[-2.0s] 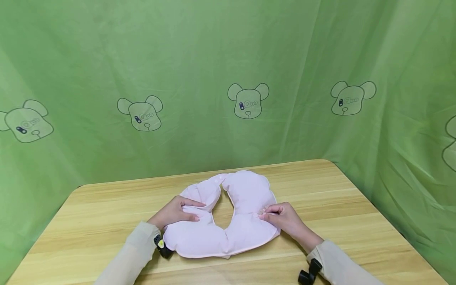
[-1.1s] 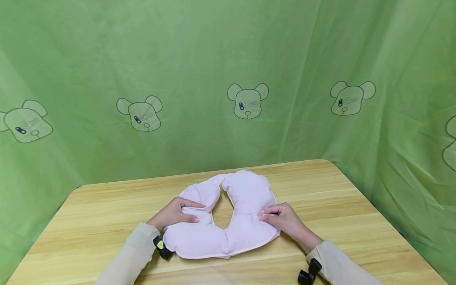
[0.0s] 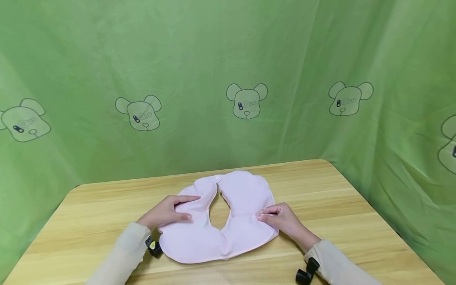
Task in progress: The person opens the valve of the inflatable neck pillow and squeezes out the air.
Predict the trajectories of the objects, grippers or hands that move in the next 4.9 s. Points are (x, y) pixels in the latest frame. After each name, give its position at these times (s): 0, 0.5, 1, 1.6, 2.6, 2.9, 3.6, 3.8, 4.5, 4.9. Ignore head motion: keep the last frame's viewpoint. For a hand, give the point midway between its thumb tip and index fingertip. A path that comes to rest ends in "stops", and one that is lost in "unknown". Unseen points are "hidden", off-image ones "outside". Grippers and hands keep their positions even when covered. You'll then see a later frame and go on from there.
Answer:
left hand: (207, 206) (201, 206) (204, 213) (213, 223) (222, 223) (224, 224) (228, 225) stops

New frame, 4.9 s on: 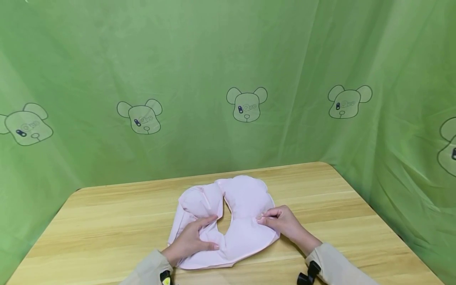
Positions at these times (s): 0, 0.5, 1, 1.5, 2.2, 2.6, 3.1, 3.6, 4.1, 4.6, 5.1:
pink inflatable neck pillow: (236, 222) (236, 222) (236, 222) (235, 222) (235, 222) (235, 222) (234, 222) (235, 222) (239, 210) (243, 214) (243, 215)
left hand: (230, 229) (230, 229) (230, 230) (230, 230) (230, 231) (230, 230) (224, 222) (239, 210) (261, 205) (260, 207) (262, 210)

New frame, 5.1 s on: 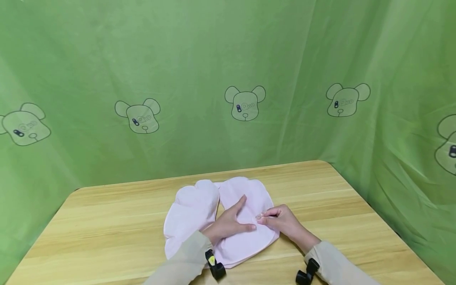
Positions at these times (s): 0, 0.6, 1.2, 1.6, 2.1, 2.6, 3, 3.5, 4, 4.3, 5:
pink inflatable neck pillow: (242, 214) (242, 217) (234, 203) (234, 203) (234, 203) (234, 203) (234, 202) (233, 223) stops
left hand: (261, 208) (265, 213) (266, 216) (266, 216) (266, 218) (266, 218) (262, 216) (229, 195) (209, 189) (212, 196) (215, 210)

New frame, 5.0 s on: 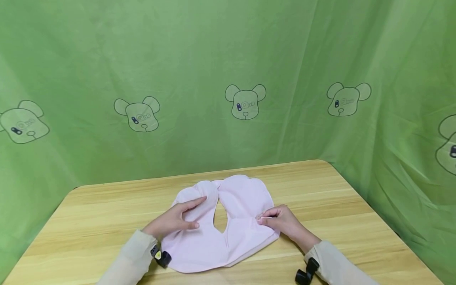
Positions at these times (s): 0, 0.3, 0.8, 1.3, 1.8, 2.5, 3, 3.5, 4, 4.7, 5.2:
pink inflatable neck pillow: (233, 222) (233, 222) (233, 223) (234, 223) (234, 223) (233, 223) (234, 222) (234, 222) (233, 223) (237, 215) (239, 216)
left hand: (215, 210) (215, 214) (220, 221) (224, 222) (229, 225) (229, 225) (229, 224) (229, 224) (233, 214) (260, 207) (262, 208)

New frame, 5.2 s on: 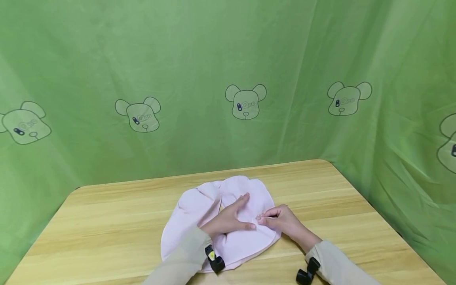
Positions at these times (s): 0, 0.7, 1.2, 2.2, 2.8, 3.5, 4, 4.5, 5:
pink inflatable neck pillow: (240, 215) (241, 217) (235, 203) (235, 203) (235, 202) (235, 231) (234, 225) stops
left hand: (263, 208) (266, 213) (268, 217) (267, 220) (267, 220) (259, 213) (238, 202) (212, 191) (195, 186)
right hand: (270, 219) (270, 218) (270, 218) (270, 219) (270, 218) (269, 214) (272, 207) (276, 194) (280, 187)

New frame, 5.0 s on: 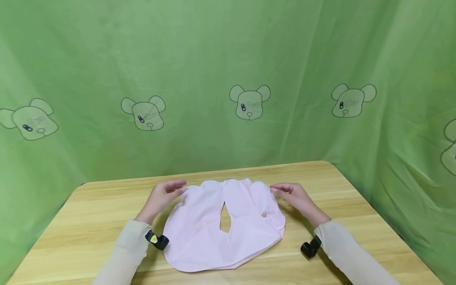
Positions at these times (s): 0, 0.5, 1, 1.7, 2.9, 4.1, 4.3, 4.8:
left hand: (198, 185) (192, 186) (194, 189) (195, 191) (188, 190) (181, 189) stops

